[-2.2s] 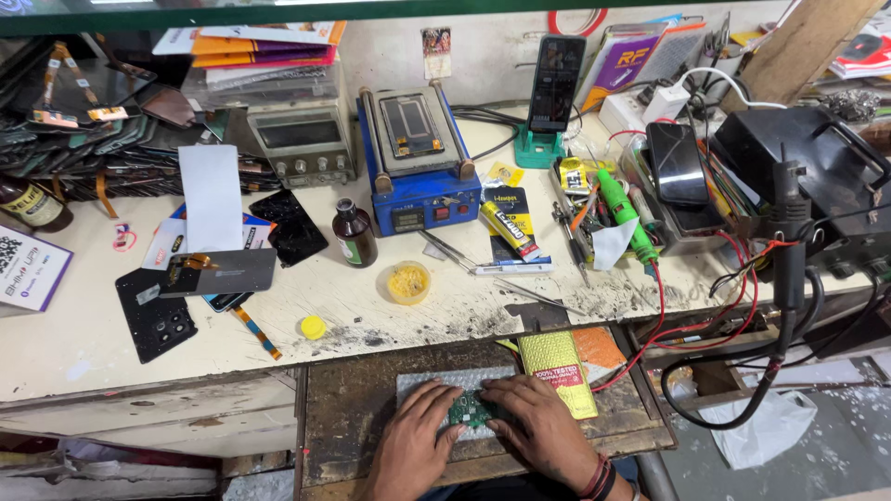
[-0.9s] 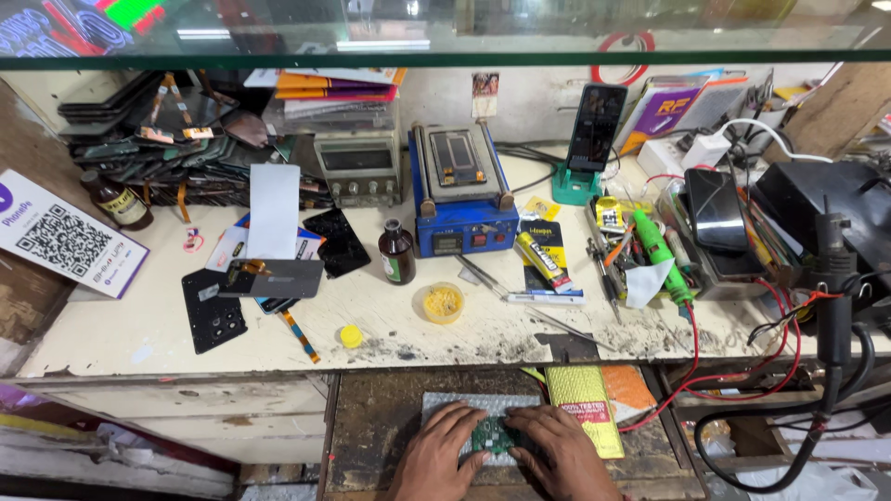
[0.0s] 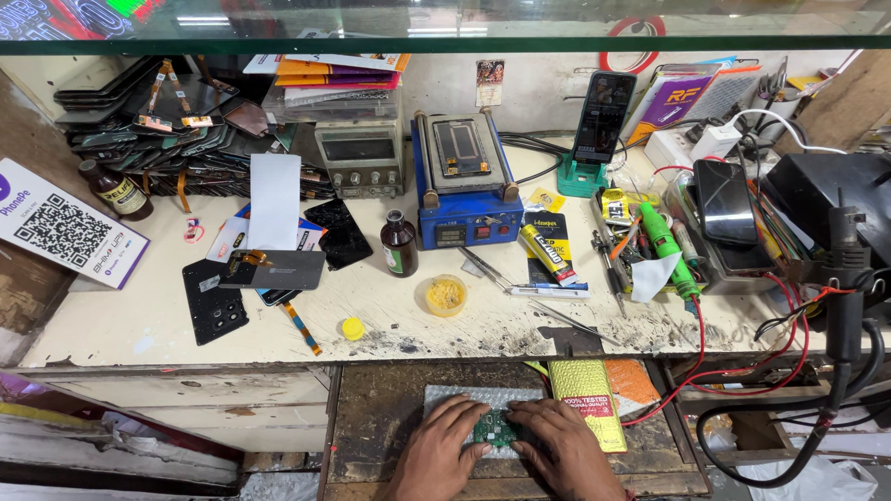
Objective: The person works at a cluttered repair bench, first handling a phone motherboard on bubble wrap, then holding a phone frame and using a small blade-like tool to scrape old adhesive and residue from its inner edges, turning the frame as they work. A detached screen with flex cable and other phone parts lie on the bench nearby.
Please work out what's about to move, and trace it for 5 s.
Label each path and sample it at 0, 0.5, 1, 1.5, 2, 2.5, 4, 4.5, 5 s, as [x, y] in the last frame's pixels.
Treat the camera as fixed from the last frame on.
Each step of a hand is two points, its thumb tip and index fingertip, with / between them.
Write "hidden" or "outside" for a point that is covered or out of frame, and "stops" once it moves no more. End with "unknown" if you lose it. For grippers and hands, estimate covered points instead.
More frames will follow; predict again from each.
green soldering iron: hidden hidden hidden hidden hidden hidden hidden [782, 423] [676, 395]
right hand: [515, 448]/[512, 415] [515, 447]/[512, 416] [515, 448]/[512, 417] [517, 450]/[512, 418] [517, 452]/[514, 422] [586, 438]/[583, 412] [884, 356]/[883, 347] [797, 419]/[786, 408] [711, 399]/[695, 393]

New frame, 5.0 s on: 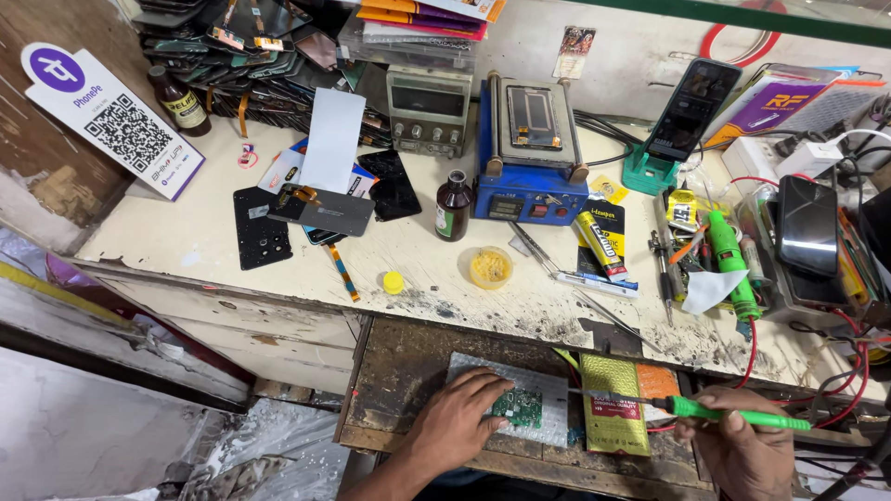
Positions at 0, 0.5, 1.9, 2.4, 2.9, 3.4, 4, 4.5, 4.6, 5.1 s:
green soldering iron: [696, 408] [679, 380] [646, 319] [637, 309] [645, 307] [647, 310] [643, 306] [634, 306] stops
left hand: [505, 426]/[508, 384] [479, 411]/[505, 385] [496, 423]/[502, 388] [503, 432]/[502, 388] [503, 433]/[502, 390] [499, 429]/[499, 390] [79, 33]/outside outside outside outside
right hand: [733, 419]/[718, 410] [690, 378]/[687, 383] [640, 322]/[637, 310] [638, 304]/[633, 303] [645, 298]/[640, 300] [650, 302]/[642, 303] [651, 300]/[641, 299] [639, 298]/[631, 300] stops

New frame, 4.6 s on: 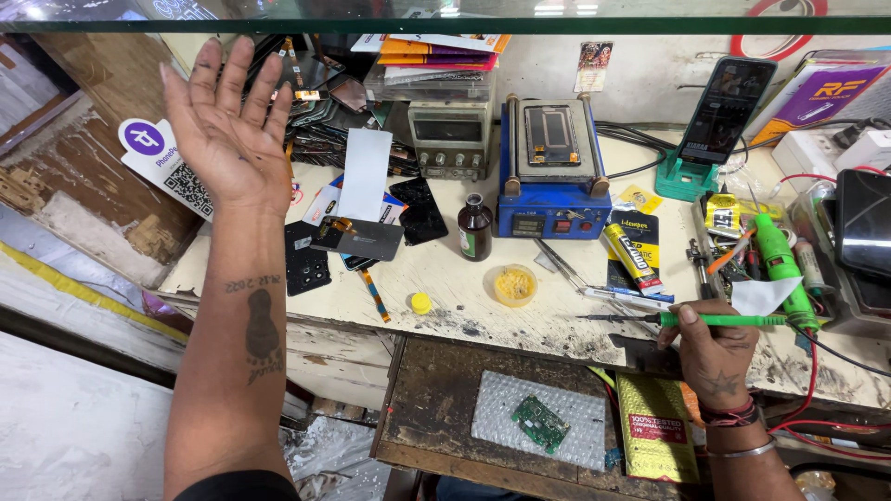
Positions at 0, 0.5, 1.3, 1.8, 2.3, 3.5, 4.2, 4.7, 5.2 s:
green soldering iron: [684, 320] [679, 320] [697, 315] hidden hidden outside hidden hidden hidden
black phone frame: hidden hidden [247, 44] [368, 229] [425, 290] [453, 342] [480, 374] [538, 353] [560, 335]
phone screen with orange flex cable: hidden hidden [247, 44] hidden hidden hidden hidden [538, 353] [560, 335]
left hand: [158, 69]/[217, 35] outside/[243, 14] [271, 79]/[266, 58] [374, 251]/[398, 269] [437, 298]/[450, 328] [458, 348]/[474, 371] [480, 376]/[492, 394] [525, 377]/[527, 335] [517, 310]/[594, 319]
right hand: [686, 311]/[679, 313] [686, 311]/[677, 317] [709, 305]/[698, 311] outside/[882, 357] outside outside unknown

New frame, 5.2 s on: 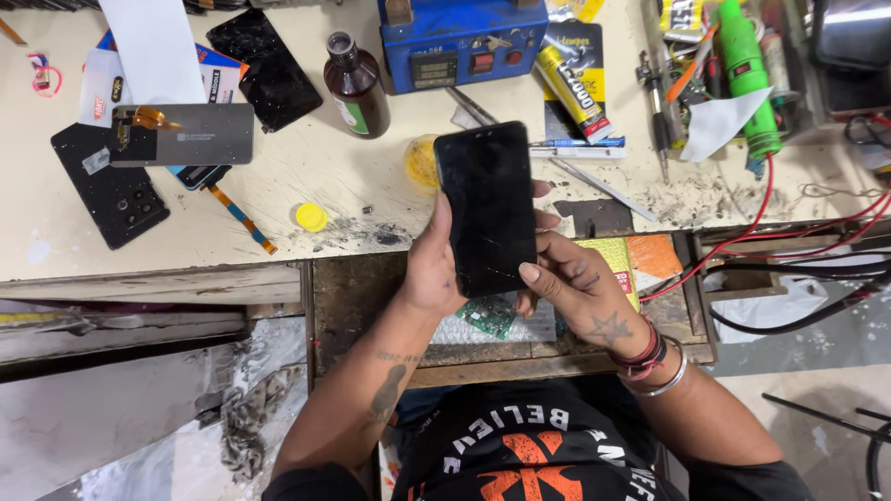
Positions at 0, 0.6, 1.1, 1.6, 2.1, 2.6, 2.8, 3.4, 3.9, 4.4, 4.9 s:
black phone frame: [487, 209] [467, 227] [470, 226] [475, 222] [479, 224] [483, 229] [484, 230] [488, 231] [484, 235] stops
phone screen with orange flex cable: [487, 209] [467, 227] [470, 226] [475, 222] [479, 224] [483, 229] [484, 230] [488, 231] [484, 235] stops
left hand: [432, 192]/[525, 184] [409, 196]/[513, 214] [415, 196]/[505, 193] [424, 194]/[505, 188] [431, 193]/[512, 196] [432, 202]/[517, 203] [433, 202]/[518, 204] [435, 205]/[519, 206] [433, 208]/[520, 204] stops
right hand: [528, 271]/[513, 262] [554, 277]/[524, 275] [540, 263]/[519, 265] [523, 270]/[516, 268] [521, 272]/[520, 276] [524, 286]/[526, 285] [524, 287]/[528, 285] [524, 289]/[531, 288] stops

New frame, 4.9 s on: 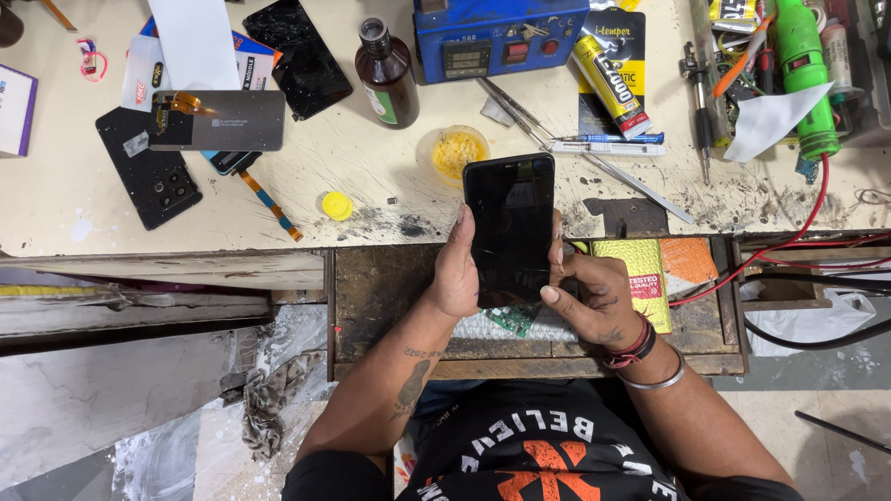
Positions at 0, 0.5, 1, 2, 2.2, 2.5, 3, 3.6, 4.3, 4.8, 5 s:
black phone frame: [510, 231] [509, 232] [512, 231] [516, 232] [518, 234] [530, 239] [524, 237] [536, 239] [557, 221] [575, 207] [587, 197]
phone screen with orange flex cable: [510, 231] [509, 232] [512, 231] [517, 232] [519, 234] [531, 238] [516, 240] [524, 241] [525, 236] [502, 217] [505, 217]
left hand: [458, 205]/[546, 204] [458, 204]/[548, 200] [460, 204]/[552, 213] [462, 208]/[556, 212] [462, 211]/[559, 215] [480, 225]/[545, 195] [557, 282]/[503, 163] [560, 286]/[510, 164] [533, 271]/[497, 169] [482, 232]/[502, 209] [483, 227]/[508, 198]
right hand: [545, 288]/[555, 288] [544, 290]/[554, 293] [544, 290]/[554, 290] [540, 292]/[549, 296] [535, 295]/[551, 300] [546, 292]/[535, 286] [551, 283]/[563, 253] [573, 308]/[552, 234] [614, 287]/[556, 234] [634, 267]/[558, 248] [648, 257]/[567, 234]

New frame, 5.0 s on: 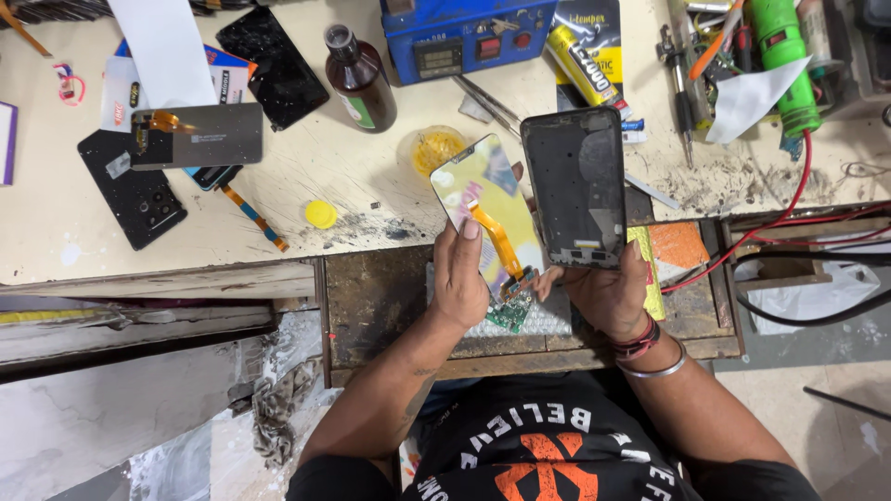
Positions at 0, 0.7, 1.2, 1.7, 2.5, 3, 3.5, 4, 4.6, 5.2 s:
black phone frame: [575, 188] [599, 171] [615, 170] [595, 176] [551, 208] [551, 207] [534, 226] [520, 196] [530, 166] [547, 189]
phone screen with orange flex cable: [489, 216] [496, 204] [495, 203] [508, 197] [506, 243] stops
thin metal blade tool: [650, 191] [650, 191] [650, 191] [650, 191] [650, 191] [650, 191] [650, 191] [620, 170] [674, 178] [669, 205]
left hand: [471, 225]/[496, 194] [474, 187]/[486, 163] [498, 201]/[450, 130] [508, 195]/[489, 162] [502, 197]/[486, 149] [482, 190]/[485, 163] [485, 209]/[482, 208] [461, 184]/[472, 182] [490, 188]/[478, 145] [509, 189]/[507, 150]
right hand: [640, 244]/[558, 226] [660, 218]/[578, 200] [670, 219]/[584, 198] [655, 220]/[567, 210] [640, 238]/[537, 252] [657, 241]/[549, 253] [599, 252]/[566, 262] [627, 180]/[631, 158] [704, 165]/[700, 158] [655, 201]/[655, 176]

